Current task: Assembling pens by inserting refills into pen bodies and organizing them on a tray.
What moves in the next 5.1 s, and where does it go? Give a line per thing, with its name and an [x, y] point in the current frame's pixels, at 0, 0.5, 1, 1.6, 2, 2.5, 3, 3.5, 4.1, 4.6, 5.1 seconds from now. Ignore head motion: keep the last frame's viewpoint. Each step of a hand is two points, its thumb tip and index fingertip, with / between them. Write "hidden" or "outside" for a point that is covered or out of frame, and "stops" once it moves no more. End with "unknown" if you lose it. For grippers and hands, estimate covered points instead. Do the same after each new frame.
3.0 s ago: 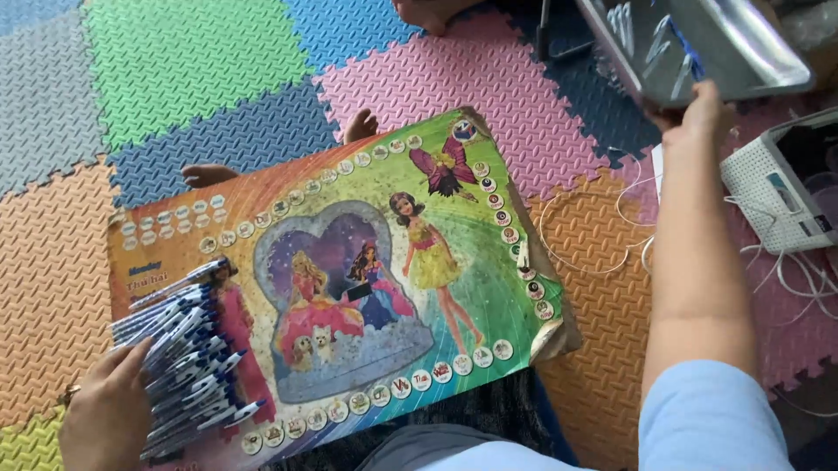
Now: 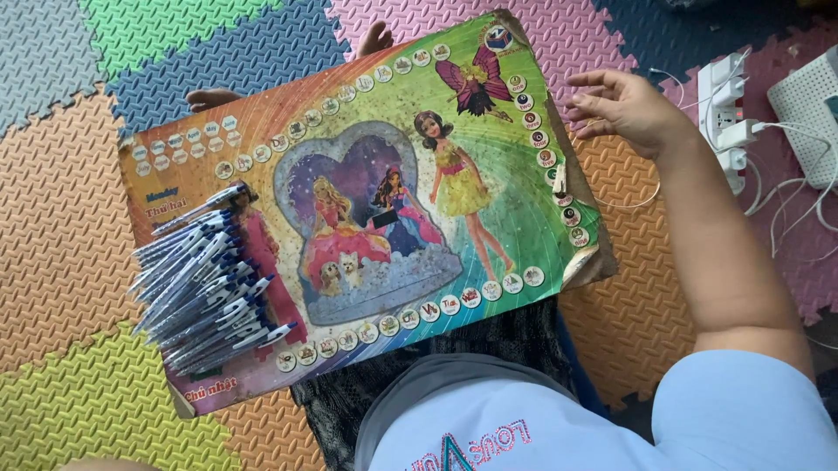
red and white tray: hidden hidden hidden hidden hidden hidden hidden hidden [513, 54] [462, 214] [466, 289]
right hand: [574, 102]/[567, 87] [581, 114]/[579, 103] [532, 157]/[554, 114] [548, 150]/[567, 104] outside outside unknown

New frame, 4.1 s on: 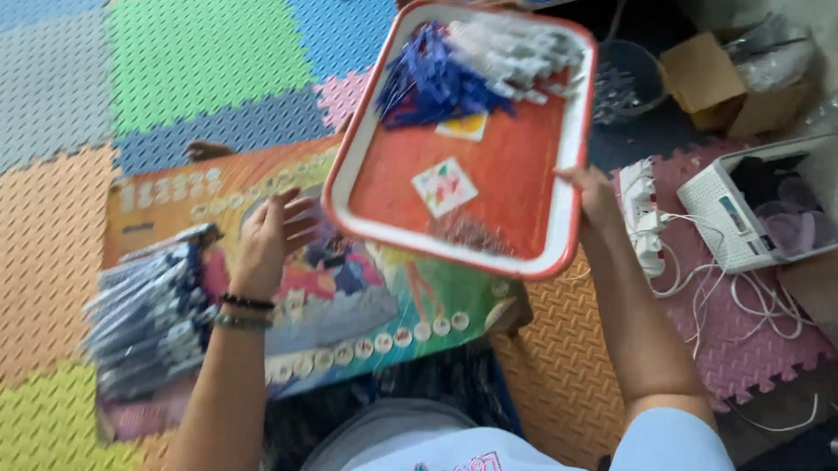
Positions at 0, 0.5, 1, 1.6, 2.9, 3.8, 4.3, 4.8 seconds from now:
red and white tray: [461, 137] [409, 242] [406, 307] [430, 307] [380, 267] [386, 274] stops
left hand: [275, 198]/[298, 191] [283, 252]/[305, 256] [348, 366]/[352, 355] [419, 418]/[420, 402] [250, 374]/[233, 336] [241, 347]/[229, 323] [315, 277]/[307, 273] [315, 284]/[309, 280]
right hand: [544, 168]/[556, 173] [498, 237]/[496, 225] [553, 265]/[536, 250] [547, 369]/[558, 329] [506, 237]/[513, 209] [514, 235]/[517, 225] [482, 227]/[483, 222] [413, 237]/[418, 238]

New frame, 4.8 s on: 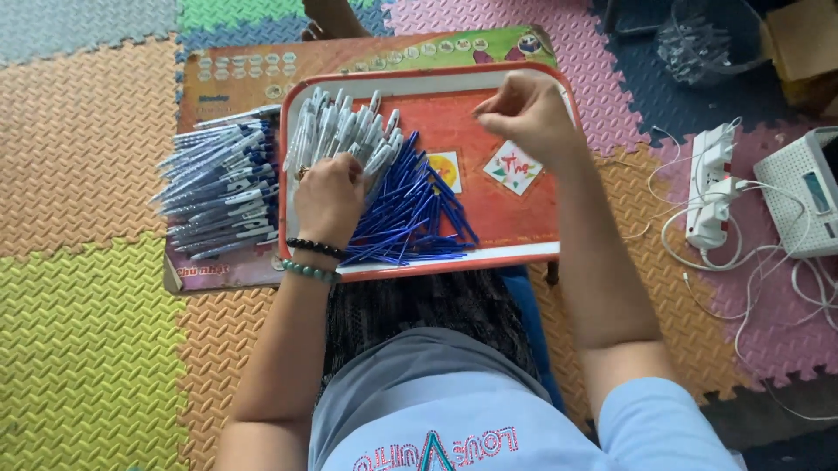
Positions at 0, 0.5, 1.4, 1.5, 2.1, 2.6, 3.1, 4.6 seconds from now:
clear pen barrel with white top: hidden [380, 196] [393, 204] [393, 204] [361, 195] [376, 194] [381, 198] [398, 230]
blue ink refill: hidden hidden hidden hidden hidden [458, 183] [499, 187] [491, 188]
left hand: [366, 176]/[360, 172] [388, 213]/[385, 191] [395, 221]/[393, 196] [396, 221]/[393, 196] [367, 210]/[361, 185] [382, 212]/[376, 187] [386, 220]/[383, 192] [399, 250]/[399, 220]
right hand: [482, 120]/[490, 117] [415, 140]/[422, 133] [396, 164]/[399, 153] [396, 168]/[397, 154] [430, 243]/[435, 230] [479, 164]/[482, 165] [523, 137]/[517, 141] [514, 144]/[507, 142]

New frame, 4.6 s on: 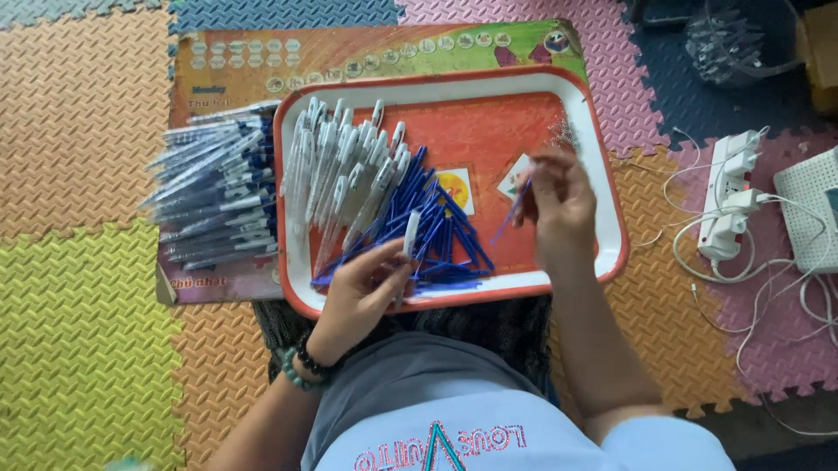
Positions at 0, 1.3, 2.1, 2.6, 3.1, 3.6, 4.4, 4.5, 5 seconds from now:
clear pen barrel with white top: [407, 249] [420, 240] [418, 232] [427, 239] [432, 243] [433, 244] [427, 240] [422, 246] [412, 252]
blue ink refill: [512, 209] [441, 210] hidden hidden hidden hidden hidden hidden hidden
blue pen clicker with clip: hidden hidden [497, 226] [471, 192] [460, 197] [454, 208] [442, 214] [428, 230] [421, 231]
left hand: [407, 271]/[409, 237] [418, 264]/[419, 230] [418, 258]/[417, 225] [421, 265]/[424, 233] [425, 269]/[431, 238] [425, 270]/[430, 239] [418, 267]/[426, 236] stops
right hand: [541, 163]/[533, 159] [450, 215]/[452, 208] [502, 242]/[495, 212] [476, 187]/[482, 164] [466, 191]/[471, 172] [459, 202]/[458, 184] [440, 209]/[433, 192] [426, 225]/[414, 208] [407, 246]/[383, 235]

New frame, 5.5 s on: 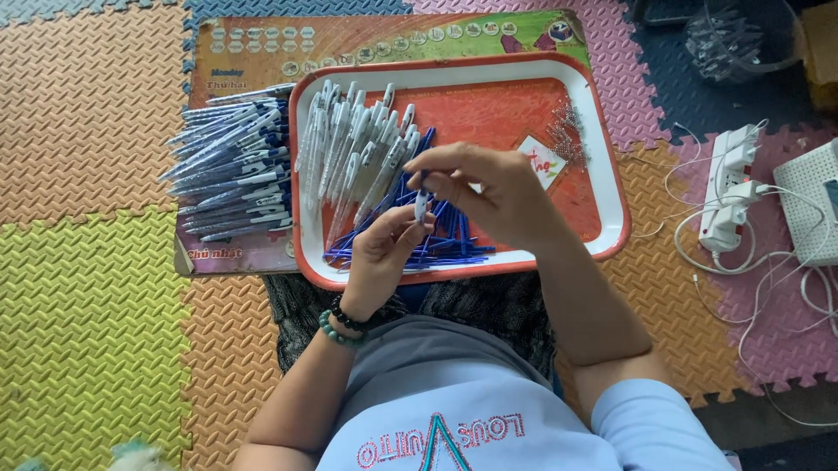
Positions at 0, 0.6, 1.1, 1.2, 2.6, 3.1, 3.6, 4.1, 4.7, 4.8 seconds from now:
clear pen barrel with white top: [420, 211] [429, 203] [431, 202] [435, 202] [227, 98] hidden hidden hidden hidden hidden
blue pen clicker with clip: [424, 181] [446, 165] [448, 173] [452, 173] [255, 83] hidden hidden hidden hidden hidden
left hand: [419, 229]/[426, 204] [418, 229]/[426, 202] [417, 229]/[426, 202] [418, 230]/[428, 205] [212, 111]/[223, 99] [216, 99]/[235, 80] [382, 201]/[384, 191] [373, 196]/[368, 184] [422, 227]/[425, 203] [420, 229]/[426, 205]
right hand: [421, 180]/[406, 162] [448, 163]/[445, 148] [453, 173]/[451, 168] [457, 174]/[454, 171] [503, 170]/[505, 160] [561, 141]/[565, 138] [564, 153]/[560, 138] [549, 155]/[555, 151] [474, 164]/[480, 145] [454, 172]/[462, 150]

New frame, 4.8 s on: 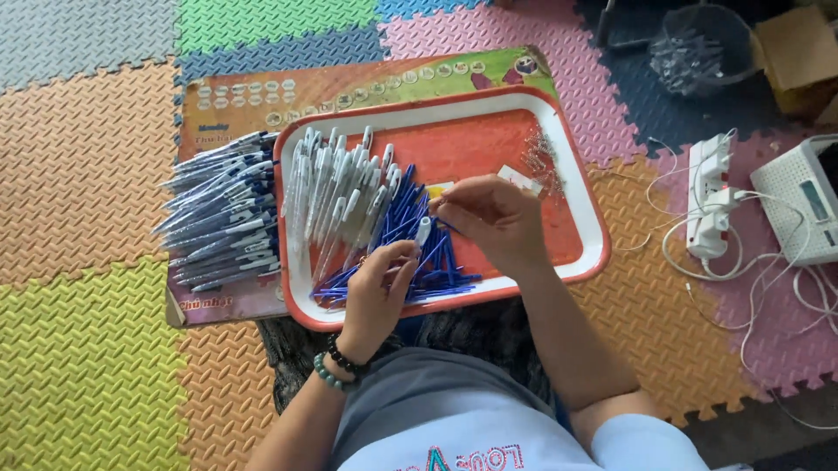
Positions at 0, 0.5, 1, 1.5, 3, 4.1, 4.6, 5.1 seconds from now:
clear pen barrel with white top: [422, 237] [419, 238] [389, 222] [384, 220] [423, 239] [405, 226] stops
left hand: [411, 261]/[415, 238] [408, 262]/[413, 238] [392, 255]/[391, 227] [388, 252]/[383, 218] [407, 268]/[416, 235] [397, 260]/[399, 227] stops
right hand: [436, 208]/[442, 187] [429, 221]/[424, 209] [453, 226]/[449, 219] [442, 240]/[443, 232] [437, 194]/[445, 189] [469, 223]/[468, 216] [469, 212]/[465, 191] [463, 204]/[464, 194]

